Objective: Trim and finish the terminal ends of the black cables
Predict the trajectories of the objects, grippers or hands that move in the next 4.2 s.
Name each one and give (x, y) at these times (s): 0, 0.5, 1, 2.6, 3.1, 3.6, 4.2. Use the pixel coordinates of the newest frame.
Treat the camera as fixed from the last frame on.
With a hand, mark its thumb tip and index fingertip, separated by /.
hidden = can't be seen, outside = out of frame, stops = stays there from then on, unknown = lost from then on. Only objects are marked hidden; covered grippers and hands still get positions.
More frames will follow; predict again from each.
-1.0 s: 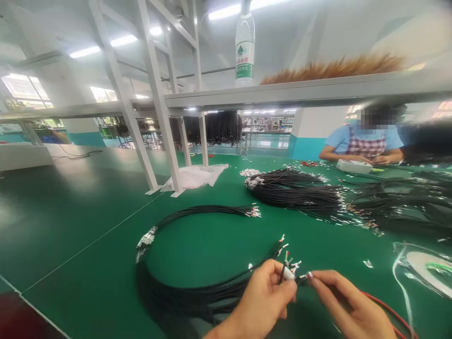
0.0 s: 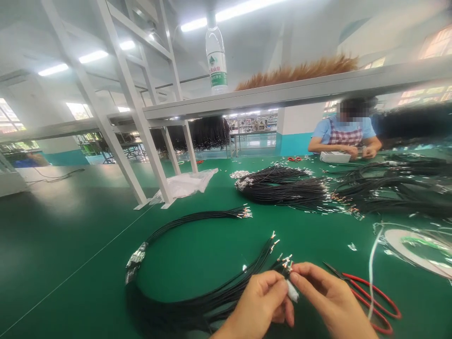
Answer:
bundle of black cables: (180, 316) (179, 318) (180, 317) (178, 318) (186, 308) (191, 300) (192, 305)
left hand: (291, 277)/(288, 297) (289, 274)/(289, 293) (288, 271)/(286, 296) (287, 292)/(293, 299) (280, 284)/(290, 281) (277, 274)/(282, 274) (285, 274)/(287, 277)
right hand: (292, 275)/(288, 278) (310, 271)/(307, 271) (293, 280)/(291, 290) (296, 278)/(300, 294) (293, 274)/(296, 289) unknown

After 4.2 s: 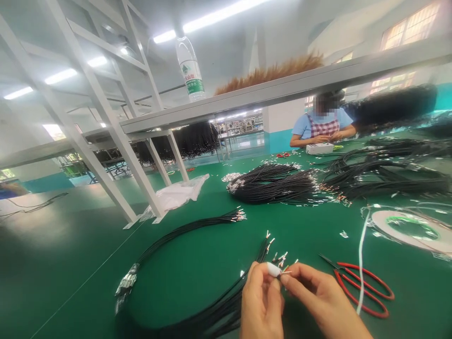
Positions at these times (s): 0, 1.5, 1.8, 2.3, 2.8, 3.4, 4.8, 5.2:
left hand: (278, 276)/(282, 278) (284, 277)/(277, 283) (284, 277)/(280, 285) (280, 274)/(279, 287) (285, 278)/(277, 284) (277, 276)/(280, 277) (278, 272)/(279, 282) (280, 275)/(279, 284)
right hand: (280, 273)/(284, 291) (279, 274)/(279, 286) (280, 274)/(279, 287) (281, 275)/(280, 289) (281, 277)/(279, 289) (279, 275)/(277, 289) (280, 274)/(278, 281) (284, 280)/(277, 280)

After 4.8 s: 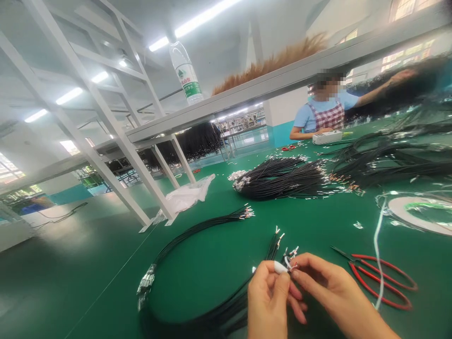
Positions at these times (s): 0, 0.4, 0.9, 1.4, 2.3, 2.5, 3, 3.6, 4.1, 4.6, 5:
bundle of black cables: (199, 325) (198, 327) (199, 326) (199, 325) (197, 330) (196, 332) (192, 335) stops
left hand: (288, 266)/(291, 277) (290, 270)/(290, 279) (293, 278)/(289, 273) (285, 277)/(294, 267) (294, 273)/(294, 284) (299, 276)/(295, 288) (282, 271)/(283, 278) (284, 272)/(291, 283) (286, 276)/(293, 286) (288, 277)/(295, 288) (288, 281)/(297, 277)
right hand: (291, 269)/(289, 276) (294, 275)/(288, 275) (294, 272)/(292, 276) (293, 269)/(290, 269) (296, 269)/(291, 268) (295, 269)/(296, 281) (297, 271)/(301, 286) (295, 272)/(294, 277) (297, 273)/(296, 274) (298, 273)/(297, 277) (297, 263)/(302, 277)

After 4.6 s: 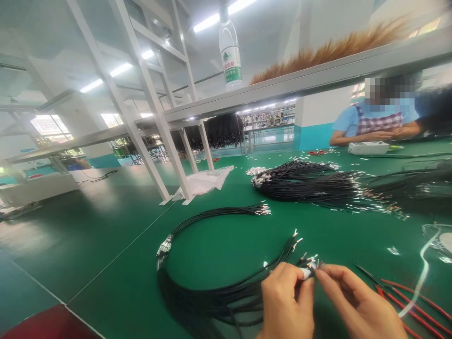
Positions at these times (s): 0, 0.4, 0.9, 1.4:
bundle of black cables: (206, 303) (207, 300) (213, 295) (213, 294)
left hand: (304, 277)/(312, 289) (309, 280)/(318, 279) (298, 271)/(307, 265) (314, 266)/(312, 266)
right hand: (318, 276)/(315, 280) (321, 267)/(321, 281) (313, 268)/(307, 280) (312, 269)/(310, 286)

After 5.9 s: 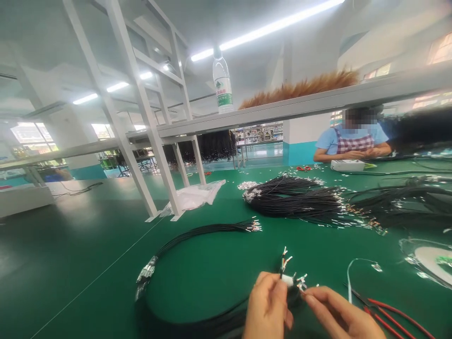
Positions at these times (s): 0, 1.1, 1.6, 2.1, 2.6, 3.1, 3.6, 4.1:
bundle of black cables: (192, 327) (192, 331) (192, 331) (195, 328) (204, 324) (203, 321) (198, 323) (199, 324)
left hand: (285, 279)/(290, 295) (305, 296)/(314, 317) (301, 300)/(311, 316) (299, 303)/(301, 289) (294, 298)/(310, 291) (301, 287)/(297, 286) (302, 286)/(293, 291) (302, 286)/(296, 292)

